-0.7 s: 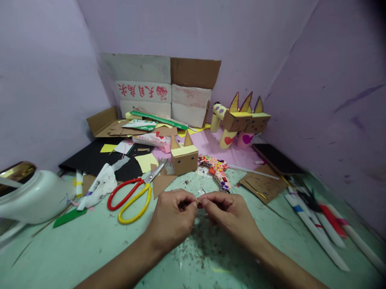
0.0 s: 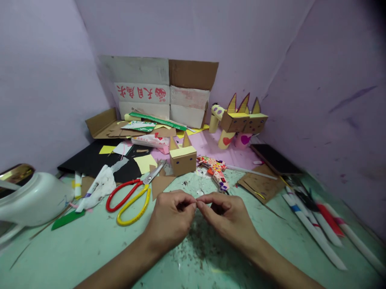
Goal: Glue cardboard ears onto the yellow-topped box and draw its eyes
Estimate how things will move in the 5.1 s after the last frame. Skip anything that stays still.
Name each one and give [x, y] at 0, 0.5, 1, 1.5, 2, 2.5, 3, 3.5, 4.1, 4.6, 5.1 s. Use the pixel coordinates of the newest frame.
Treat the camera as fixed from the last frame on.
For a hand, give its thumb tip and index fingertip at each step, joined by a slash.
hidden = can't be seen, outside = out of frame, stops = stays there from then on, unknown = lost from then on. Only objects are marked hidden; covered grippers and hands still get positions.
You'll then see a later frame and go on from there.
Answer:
right hand: [200, 204]/[193, 204] [202, 204]/[194, 205] [202, 207]/[191, 205] [202, 208]/[191, 205] [206, 200]/[200, 194] [201, 206]/[194, 208] [201, 208]/[194, 207] [201, 206]/[193, 204] [198, 208]/[197, 213] [202, 205]/[202, 210] [199, 208]/[201, 211]

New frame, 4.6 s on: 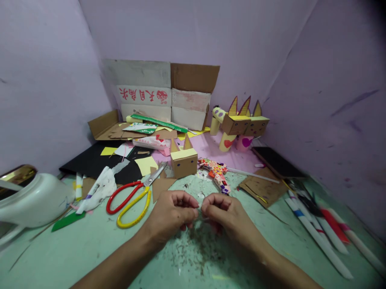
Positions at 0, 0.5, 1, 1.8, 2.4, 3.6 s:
left hand: [200, 213]/[197, 209] [201, 210]/[197, 210] [198, 212]/[195, 212] [199, 212]/[196, 213] [192, 215]/[195, 218] [197, 207]/[197, 212]
right hand: [203, 208]/[203, 213] [200, 211]/[202, 215] [202, 210]/[201, 209] [202, 212]/[195, 213] [200, 214]/[194, 217] [198, 208]/[197, 213]

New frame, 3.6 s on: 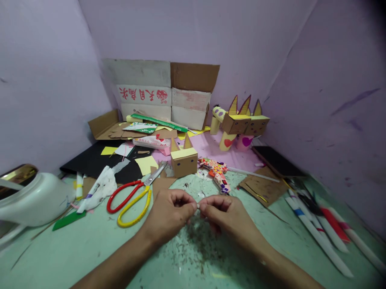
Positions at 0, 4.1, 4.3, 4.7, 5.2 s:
tiny paper piece: [198, 206] hidden hidden [209, 169] [202, 170]

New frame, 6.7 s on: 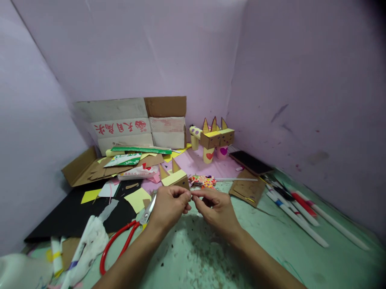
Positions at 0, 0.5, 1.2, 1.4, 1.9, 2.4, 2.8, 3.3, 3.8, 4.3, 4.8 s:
tiny paper piece: [191, 195] [191, 194] [191, 194] [191, 194] [191, 194] [191, 194] [192, 194] [192, 205] [190, 213] [191, 216] [192, 216]
left hand: [190, 193]/[193, 197] [190, 192]/[194, 197] [191, 191]/[193, 197] [191, 191]/[193, 197] [191, 192]/[193, 197] [192, 193]/[193, 197] [193, 192]/[193, 197] [192, 210]/[191, 210] [191, 212]/[190, 221] [194, 214]/[193, 223] [194, 213]/[193, 224]
right hand: [195, 197]/[188, 196] [195, 196]/[188, 195] [195, 196]/[187, 195] [195, 196]/[188, 195] [195, 196]/[187, 194] [195, 196]/[187, 194] [195, 196]/[187, 195] [195, 202]/[190, 202] [195, 214]/[189, 213] [197, 218]/[190, 217] [197, 218]/[189, 219]

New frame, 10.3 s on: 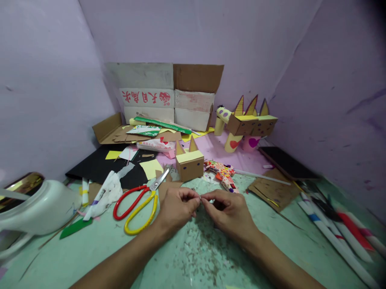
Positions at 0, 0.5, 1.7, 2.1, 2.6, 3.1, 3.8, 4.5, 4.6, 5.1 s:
tiny paper piece: [201, 197] [201, 198] [199, 196] [200, 197] [200, 197] [201, 199] [200, 204] stops
left hand: [201, 201]/[200, 203] [201, 200]/[200, 203] [200, 196]/[198, 204] [199, 198]/[200, 203] [199, 197]/[199, 203] [201, 198]/[200, 204] [199, 203]/[199, 208] [198, 204]/[198, 211] stops
right hand: [204, 199]/[198, 200] [204, 199]/[196, 199] [205, 200]/[195, 198] [204, 198]/[199, 199] [206, 197]/[201, 196] [205, 199]/[203, 204] [205, 206]/[203, 209] stops

